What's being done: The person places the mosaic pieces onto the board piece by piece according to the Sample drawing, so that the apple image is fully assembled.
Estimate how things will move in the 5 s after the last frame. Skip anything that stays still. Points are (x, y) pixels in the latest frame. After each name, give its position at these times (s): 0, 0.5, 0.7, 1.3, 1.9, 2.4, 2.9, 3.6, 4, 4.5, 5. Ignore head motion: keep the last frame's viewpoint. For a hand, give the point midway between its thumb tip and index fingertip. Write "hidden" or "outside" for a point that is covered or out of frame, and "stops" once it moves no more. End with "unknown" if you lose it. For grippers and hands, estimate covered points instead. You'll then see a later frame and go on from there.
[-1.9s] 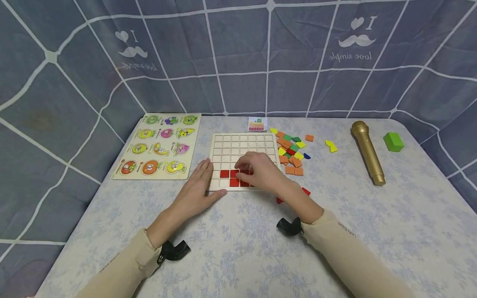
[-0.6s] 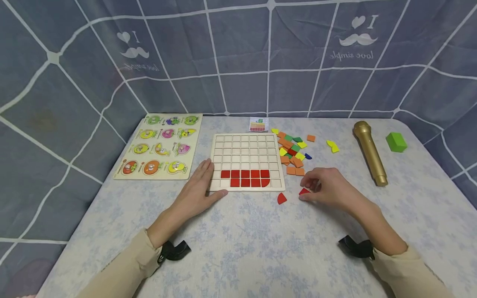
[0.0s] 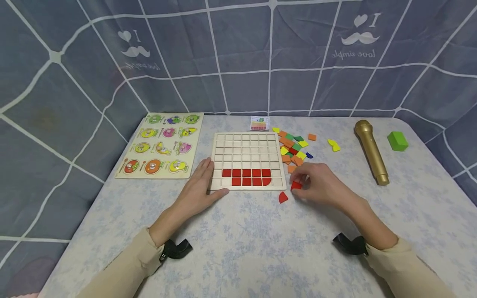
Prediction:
red square tile: (296, 185) (259, 176) (244, 176) (227, 181) stops
red square tile: (293, 151) (293, 151) (293, 151) (293, 151) (293, 151) (292, 151) (292, 151) (292, 150) (292, 150) (293, 149) (269, 152)
right hand: (292, 188) (252, 179) (237, 178) (221, 184) (239, 166) (279, 145) (290, 149) (290, 151) (289, 152) (290, 151) (264, 155)

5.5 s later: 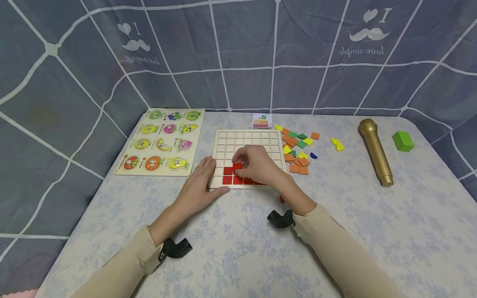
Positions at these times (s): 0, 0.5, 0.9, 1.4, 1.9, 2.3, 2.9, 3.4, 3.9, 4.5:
red square tile: (238, 166) (220, 171) stops
red quarter-circle tile: (282, 199) (282, 199) (282, 199) (282, 199) (282, 199) (284, 196) (277, 199) (251, 184) (224, 176) (218, 179)
right hand: (232, 168) (215, 173) (218, 172) (253, 174) (283, 192) (284, 200) (277, 202) (250, 187) (220, 178) (216, 180)

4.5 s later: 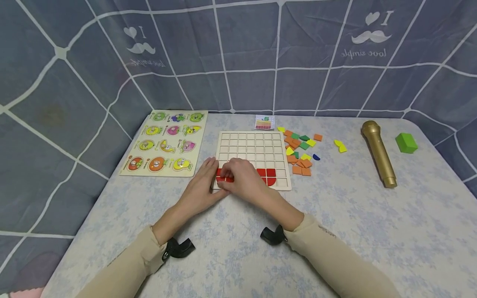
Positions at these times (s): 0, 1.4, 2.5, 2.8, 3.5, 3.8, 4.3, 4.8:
orange square tile: (306, 164) (293, 159) (270, 164) stops
right hand: (219, 181) (289, 161) (265, 165) (267, 166) (269, 162) (284, 154) (303, 160) (302, 161)

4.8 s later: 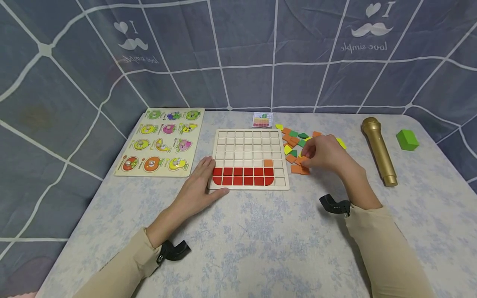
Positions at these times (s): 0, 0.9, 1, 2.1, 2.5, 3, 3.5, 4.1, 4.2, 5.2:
orange square tile: (301, 161) (272, 156) (270, 156) stops
orange square tile: hidden hidden hidden (301, 163) (301, 163) (301, 161) (301, 160) (301, 159) (292, 156) (259, 163)
right hand: (301, 160) (268, 157) (268, 157) (290, 146) (297, 159) (298, 162) (298, 162) (297, 160) (291, 159) (257, 164)

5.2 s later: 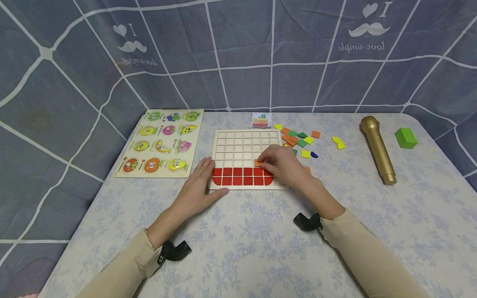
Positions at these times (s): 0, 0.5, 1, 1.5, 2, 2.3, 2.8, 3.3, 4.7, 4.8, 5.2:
yellow square tile: (306, 154) (306, 154) (306, 154) (306, 154) (305, 151) (297, 149) (265, 147) (256, 149) stops
right hand: (256, 164) (256, 164) (280, 151) (301, 153) (302, 153) (293, 151) (261, 149) (253, 149) (283, 149) stops

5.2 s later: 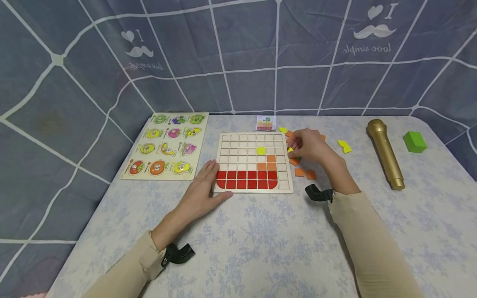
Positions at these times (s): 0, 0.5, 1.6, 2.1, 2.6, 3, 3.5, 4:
yellow tile: (290, 150) (281, 146) (270, 151) stops
orange square tile: hidden hidden hidden (296, 143) (296, 142) (275, 152) (256, 157) (252, 159)
right hand: (288, 152) (279, 140) (288, 136) (292, 142) (292, 139) (270, 146) (252, 156) (250, 159)

